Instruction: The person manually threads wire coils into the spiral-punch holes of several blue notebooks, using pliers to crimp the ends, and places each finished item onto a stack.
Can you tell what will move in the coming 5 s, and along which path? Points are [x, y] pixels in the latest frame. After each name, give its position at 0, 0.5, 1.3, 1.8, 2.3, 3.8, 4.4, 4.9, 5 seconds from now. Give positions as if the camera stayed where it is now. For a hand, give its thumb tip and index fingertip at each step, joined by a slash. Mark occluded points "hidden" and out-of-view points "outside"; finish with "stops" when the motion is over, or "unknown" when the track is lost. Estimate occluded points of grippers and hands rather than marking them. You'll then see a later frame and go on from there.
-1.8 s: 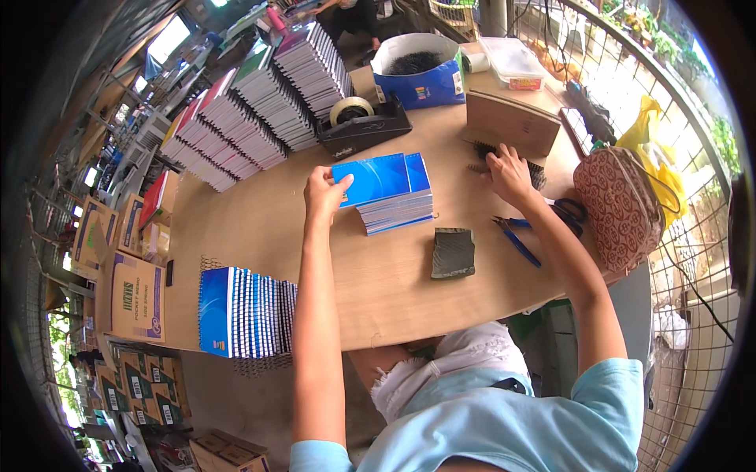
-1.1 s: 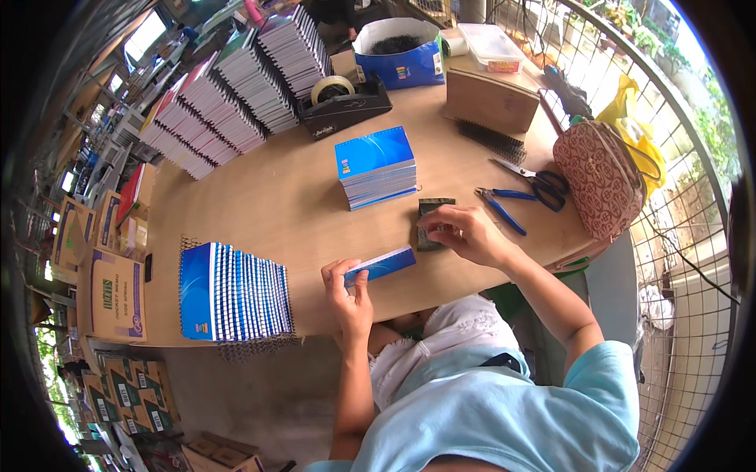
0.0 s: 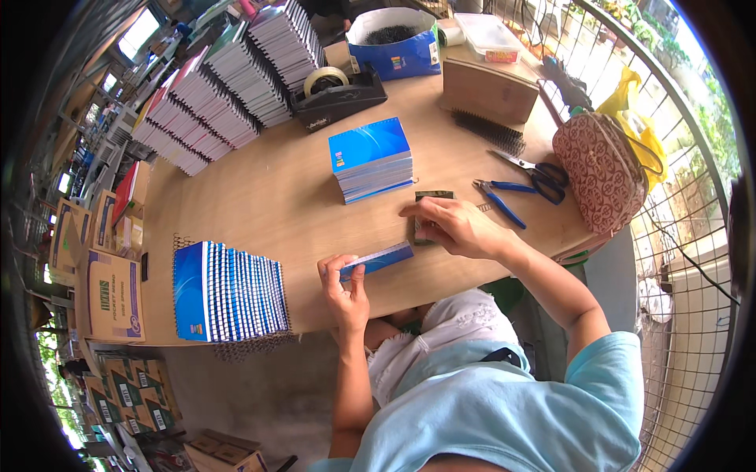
blue notebook: [377, 261] [378, 262] [379, 266] [385, 267] [399, 263] [412, 263] [403, 275] [407, 286] [399, 285]
dark green rubber pad: [432, 216] [432, 216] [432, 216] [418, 242] [425, 227] [404, 222] [415, 214] stops
blue-handled pliers: [500, 195] [500, 195] [500, 195] [500, 195] [500, 195] [500, 195] [431, 230] [390, 248] [391, 251]
black wire coil: [449, 216] [441, 239] [462, 236] [431, 267] [447, 260] [423, 254] [406, 258] [414, 267] [400, 264]
left hand: [363, 263]/[351, 259] [365, 262]/[353, 260] [375, 264]/[365, 262] [396, 266]/[355, 258] [412, 264]/[371, 253] [382, 264]/[349, 241] [371, 272]/[333, 245] stops
right hand: [420, 233]/[414, 222] [421, 253]/[419, 242] [414, 262]/[410, 243] [424, 245]/[413, 235] [432, 234]/[414, 238] [407, 244]/[397, 220] [438, 236]/[428, 209] [409, 249]/[394, 243] [412, 256]/[402, 244]

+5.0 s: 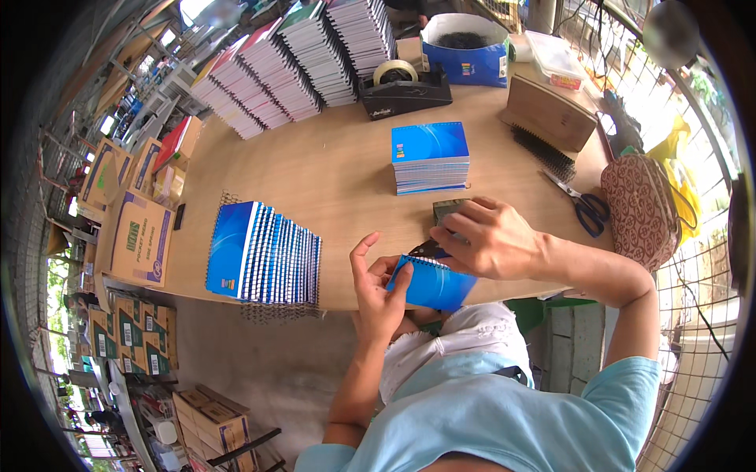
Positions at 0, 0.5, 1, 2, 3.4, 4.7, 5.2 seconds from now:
blue notebook: [432, 283] [229, 270] [232, 252] stops
blue notebook: [430, 142] [430, 142] [430, 142] [409, 141] hidden [433, 260] [437, 257]
dark green rubber pad: [449, 216] [449, 216] [449, 216] [449, 216] [449, 216] [480, 227] [495, 236]
blue-handled pliers: [435, 248] [526, 195] [529, 215] [564, 216] stops
black wire coil: [438, 263] [250, 271] [252, 251] [244, 251] stops
black wire coil: hidden hidden hidden [538, 143] [494, 249] [498, 254] [503, 257]
left hand: [412, 266]/[379, 234] [199, 219]/[210, 213] [248, 206]/[254, 194] [379, 138]/[369, 130] unknown
right hand: [454, 257]/[447, 244] [528, 206]/[530, 183] [531, 227]/[533, 202] [532, 148]/[536, 143] [478, 256]/[473, 248] [484, 240]/[471, 227] [499, 235]/[484, 243]

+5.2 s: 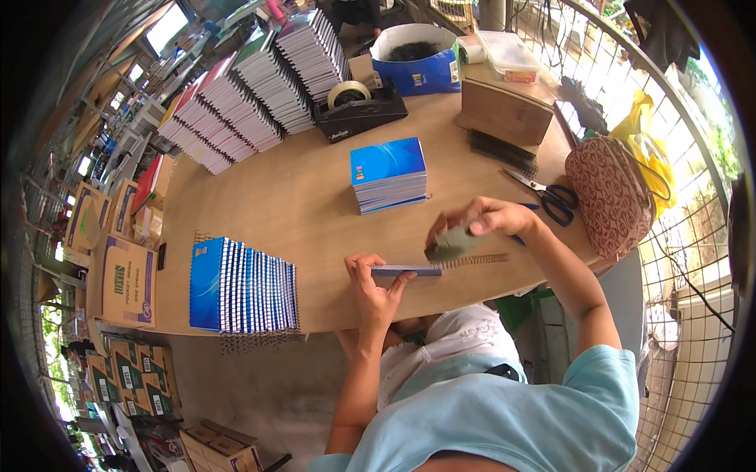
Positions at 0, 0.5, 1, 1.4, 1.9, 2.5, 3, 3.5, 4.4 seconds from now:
blue notebook: [405, 270] [409, 271] [408, 272] [407, 273] [409, 273] [401, 279] [404, 288] [379, 278] [208, 286]
dark green rubber pad: [454, 243] [442, 246] [425, 250] [405, 234] [399, 226] [445, 213] stops
blue-handled pliers: [520, 219] [520, 219] [520, 219] [520, 219] [520, 219] [469, 217] [345, 263] [343, 239] [487, 221]
black wire coil: [470, 261] [458, 264] [446, 271] [423, 270] [418, 261] [408, 258] [404, 269] [371, 247] [227, 283]
left hand: [418, 274]/[378, 262] [422, 275]/[382, 262] [424, 276]/[377, 259] [400, 270]/[362, 247] [378, 268]/[348, 242] [369, 277]/[322, 246] [373, 280]/[327, 249] [343, 294]/[308, 264] [197, 316]/[184, 301]
right hand: [458, 242]/[448, 250] [450, 247]/[435, 250] [428, 249]/[419, 246] [414, 244]/[411, 234] [404, 243]/[398, 224] [480, 227]/[476, 197] [398, 255]/[381, 251] [423, 227]/[414, 201] [497, 226]/[497, 207]

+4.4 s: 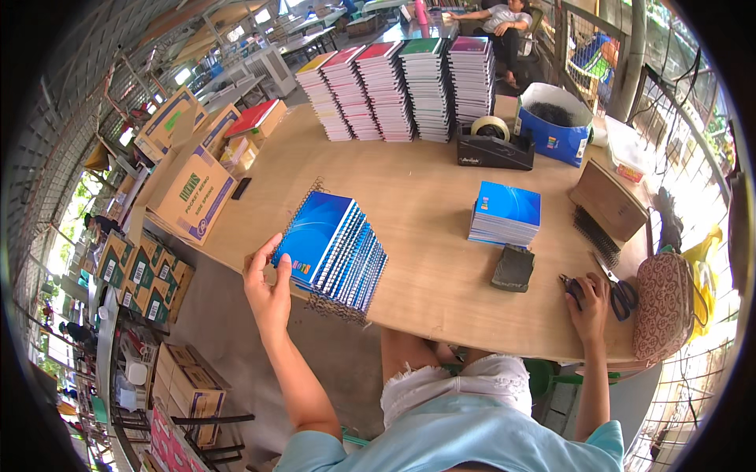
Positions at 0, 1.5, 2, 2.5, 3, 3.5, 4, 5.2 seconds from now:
blue notebook: [312, 235] [352, 229] stops
blue notebook: [508, 203] [475, 285] [478, 286] [484, 285] [484, 284] [483, 284] [488, 289] [498, 294]
dark green rubber pad: [513, 269] [513, 269] [513, 269] [513, 269] [513, 269] [513, 269] [544, 272] [522, 282]
blue-handled pliers: [574, 289] [605, 284] stops
black wire coil: [332, 242] [357, 239] stops
black wire coil: hidden [599, 247] [546, 284] [545, 285] [538, 290] [533, 286] [542, 297] [526, 302]
left hand: [284, 256]/[277, 237] [454, 283]/[458, 265] [469, 282]/[465, 274] [476, 281]/[469, 273] [476, 280]/[466, 273] [476, 281]/[466, 275] [480, 285]/[470, 277] [499, 294]/[482, 276]
right hand: [571, 298]/[579, 282] [585, 253]/[582, 230] [532, 290]/[532, 276] [537, 282]/[535, 269] [524, 295]/[525, 287] [517, 296]/[519, 282] [533, 279]/[534, 253] [528, 279]/[522, 284]

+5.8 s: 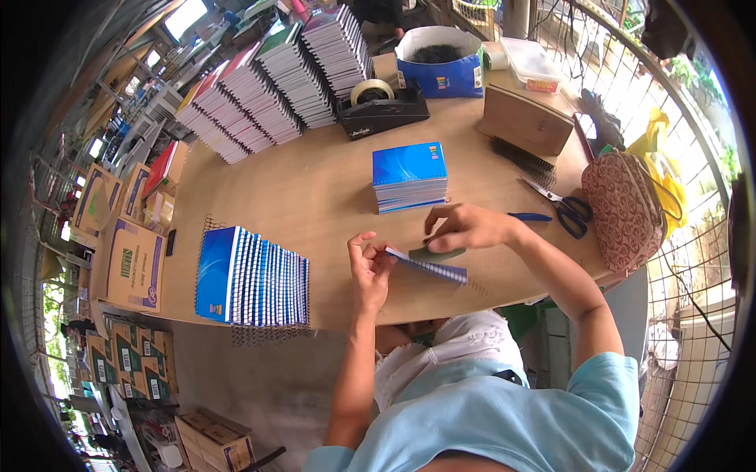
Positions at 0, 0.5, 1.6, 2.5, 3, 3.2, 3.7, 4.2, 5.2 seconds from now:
blue notebook: [426, 267] [431, 267] [420, 272] [221, 293] [219, 281] [215, 270] stops
blue notebook: hidden hidden hidden hidden hidden hidden hidden [392, 177] [382, 286]
stack of unbound blue notebooks: [410, 177] [410, 177] [410, 177] [410, 177] [410, 177] [410, 177] [415, 177] [395, 183] [396, 182]
blue-handled pliers: [526, 218] [526, 218] [407, 234] [488, 198] [499, 225] [500, 218] [518, 212] stops
black wire coil: [442, 270] [444, 267] [421, 253] [237, 289] [236, 278] [231, 273] stops
left hand: [397, 256]/[371, 232] [400, 255]/[373, 232] [389, 265]/[349, 230] [188, 243]/[199, 232] [225, 230]/[235, 219] [235, 260]/[235, 219] [368, 140]/[388, 164] [406, 214]/[409, 215] [352, 290]/[354, 274]
right hand: [437, 234]/[441, 240] [424, 239]/[429, 242] [435, 242]/[416, 219] [505, 208]/[504, 183] [511, 231]/[509, 210] [506, 221]/[510, 198] [410, 171]/[410, 177] [414, 161]/[423, 144] [520, 165]/[521, 157]

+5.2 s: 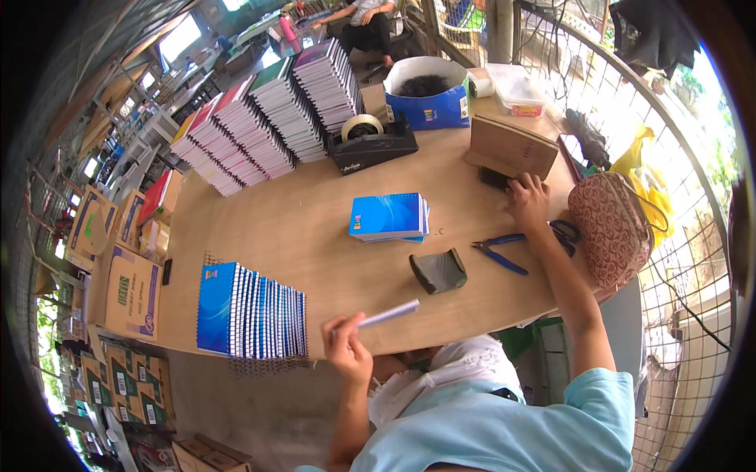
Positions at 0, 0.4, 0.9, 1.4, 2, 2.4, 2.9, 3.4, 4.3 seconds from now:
blue notebook: [380, 316] [411, 303] [423, 302] [424, 305] [425, 304] [424, 304] [415, 310] stops
dark green rubber pad: [438, 271] [438, 271] [438, 271] [438, 271] [438, 271] [438, 271] [431, 268] [442, 277] [421, 279]
black wire coil: [513, 188] [505, 230] [470, 266] [475, 278] [471, 282] [466, 283] [480, 314] [483, 308] [444, 308]
left hand: [352, 320]/[354, 306] [393, 296]/[389, 290] [410, 299]/[403, 296] [409, 305]/[402, 303] [410, 306]/[403, 303] [410, 305]/[403, 303] [426, 312]/[392, 300] [428, 309]/[393, 296] [419, 308]/[382, 287]
right hand: [512, 193]/[512, 185] [496, 229]/[479, 214] [460, 277]/[450, 271] [465, 288]/[462, 281] [461, 297]/[456, 281] [453, 301]/[453, 285] [448, 291]/[427, 262] [470, 292]/[457, 292] [440, 294]/[428, 280]

